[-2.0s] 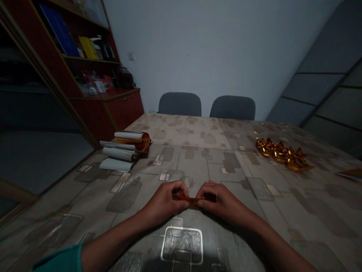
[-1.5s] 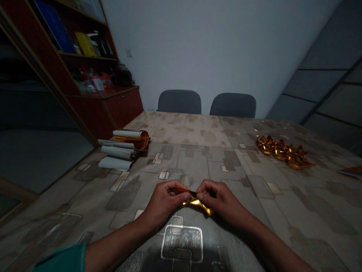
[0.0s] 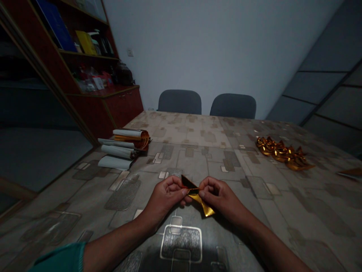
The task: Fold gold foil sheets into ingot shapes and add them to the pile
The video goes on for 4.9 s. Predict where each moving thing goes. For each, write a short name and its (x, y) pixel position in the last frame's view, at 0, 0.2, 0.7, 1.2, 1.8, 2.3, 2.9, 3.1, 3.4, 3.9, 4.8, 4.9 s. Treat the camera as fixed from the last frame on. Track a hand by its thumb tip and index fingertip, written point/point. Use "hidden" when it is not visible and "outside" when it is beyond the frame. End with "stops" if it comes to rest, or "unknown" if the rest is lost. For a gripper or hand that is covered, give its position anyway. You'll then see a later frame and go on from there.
folded gold foil sheet: (196, 195) (196, 196) (196, 194) (195, 196) (191, 198) (190, 198) (189, 196) (189, 196) (190, 197) (193, 197) (196, 199) (197, 198)
right hand: (197, 192)/(201, 195) (196, 193)/(201, 196) (197, 192)/(199, 192) (202, 187)/(198, 188) (200, 210)/(194, 213) (199, 210)/(191, 210) (198, 206)/(193, 211) (198, 208)/(192, 211) (200, 207)/(193, 212) (202, 202)/(196, 206) (200, 206)/(199, 206) (205, 205)/(204, 204)

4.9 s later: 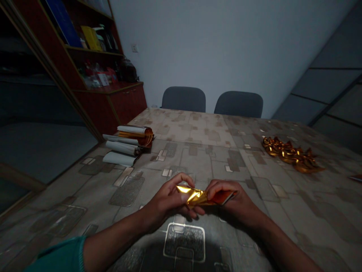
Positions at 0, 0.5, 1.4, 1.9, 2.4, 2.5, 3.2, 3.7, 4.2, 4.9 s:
folded gold foil sheet: (201, 197) (207, 205) (213, 206) (213, 205) (212, 199) (211, 197) (200, 172) (200, 172) (191, 184) (192, 186)
left hand: (192, 194)/(191, 188) (194, 208)/(192, 202) (201, 221)/(204, 222) (204, 217)/(204, 214) (204, 215)/(198, 211) (204, 213)/(197, 210) (201, 196)/(201, 192) (201, 199)/(194, 194) (197, 188)/(189, 178) (200, 194)/(199, 197)
right hand: (209, 205)/(208, 204) (212, 208)/(214, 207) (211, 206)/(215, 202) (212, 206)/(216, 203) (208, 202)/(206, 193) (209, 200)/(204, 187) (201, 192)/(201, 179) (205, 191)/(205, 187) (205, 200)/(207, 206) (199, 196)/(204, 201)

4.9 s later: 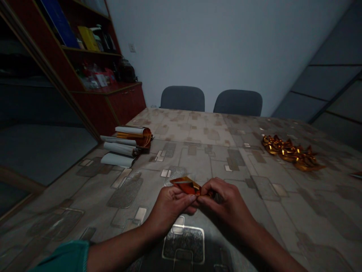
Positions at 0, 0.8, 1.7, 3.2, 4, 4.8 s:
left hand: (199, 195)/(199, 197) (197, 191)/(195, 189) (200, 194)/(198, 193) (201, 198)/(200, 196) (196, 192)/(194, 195) (196, 191)/(193, 191)
right hand: (198, 197)/(204, 201) (199, 196)/(202, 190) (204, 198)/(202, 200) (203, 200)/(206, 204) (195, 199)/(201, 196) (197, 199)/(201, 196)

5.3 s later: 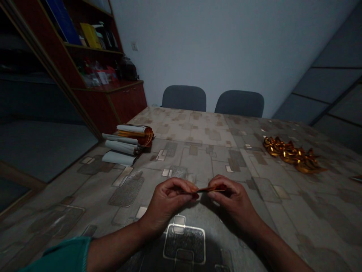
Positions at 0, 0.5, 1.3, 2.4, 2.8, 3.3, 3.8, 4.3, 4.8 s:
folded gold foil sheet: (199, 190) (207, 211) (206, 220) (204, 225) (194, 190) (192, 191) (197, 188) (198, 192) (197, 189)
left hand: (194, 197)/(188, 193) (191, 211)/(194, 215) (201, 216)/(193, 216) (203, 230)/(205, 224) (197, 195)/(197, 185) (199, 199)/(193, 193) (196, 191)/(199, 194) (197, 195)/(201, 195) (197, 190)/(200, 191)
right hand: (208, 193)/(209, 195) (216, 208)/(211, 207) (210, 211)/(206, 214) (205, 222)/(202, 222) (200, 216)/(194, 190) (200, 197)/(199, 200) (204, 192)/(204, 198) (202, 197)/(206, 201) (205, 196)/(198, 197)

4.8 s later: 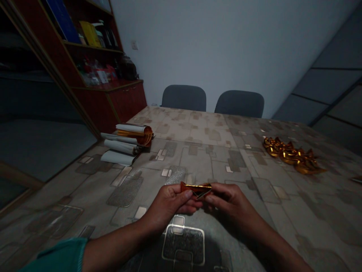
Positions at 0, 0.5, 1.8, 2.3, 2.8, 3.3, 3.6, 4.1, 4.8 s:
left hand: (197, 190)/(200, 192) (197, 193)/(200, 194) (194, 189)/(205, 191) (192, 189)/(186, 184) (192, 192)/(195, 185) (193, 194)/(197, 189) (196, 196)/(197, 192) (196, 192)/(198, 193) (192, 185)/(192, 188)
right hand: (205, 197)/(198, 198) (203, 198)/(195, 199) (204, 196)/(205, 201) (203, 199)/(200, 198) (206, 198)/(202, 202) (201, 204)/(191, 190) (203, 201)/(195, 191) (201, 200)/(201, 194) (210, 199)/(200, 186)

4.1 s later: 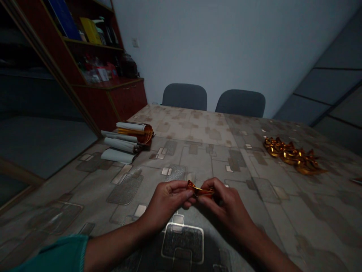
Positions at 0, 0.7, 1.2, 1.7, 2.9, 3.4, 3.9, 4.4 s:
left hand: (196, 191)/(198, 192) (193, 184)/(192, 187) (196, 191)/(195, 192) (197, 195)/(198, 193) (196, 196)/(199, 191) (198, 195)/(199, 196) (198, 192)/(197, 193) (194, 191)/(195, 189)
right hand: (201, 199)/(201, 193) (210, 198)/(200, 185) (205, 211)/(197, 210) (206, 200)/(209, 206) (203, 197)/(206, 205) (198, 199)/(199, 202) (201, 198)/(203, 195) (200, 198)/(202, 197)

